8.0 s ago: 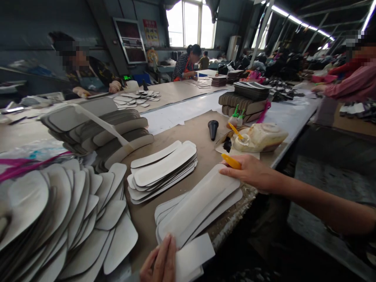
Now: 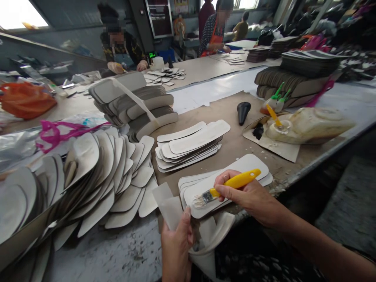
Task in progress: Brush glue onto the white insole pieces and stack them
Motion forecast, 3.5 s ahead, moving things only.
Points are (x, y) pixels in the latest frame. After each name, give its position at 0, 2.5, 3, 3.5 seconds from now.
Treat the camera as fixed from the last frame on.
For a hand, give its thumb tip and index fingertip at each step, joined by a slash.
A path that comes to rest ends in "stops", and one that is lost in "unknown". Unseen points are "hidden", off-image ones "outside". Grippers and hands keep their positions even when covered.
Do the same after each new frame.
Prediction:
yellow-handled glue brush: (230, 185) (233, 217) (247, 216) (223, 178)
bunch of translucent white strips: (182, 226) (204, 231) hidden hidden
single translucent white strip: hidden hidden (225, 226) (234, 200)
left hand: (189, 207)/(182, 213) (229, 235)/(228, 250) unknown
right hand: (217, 186)/(219, 189) (215, 219)/(221, 232) (224, 217)/(228, 225) (216, 192)/(228, 195)

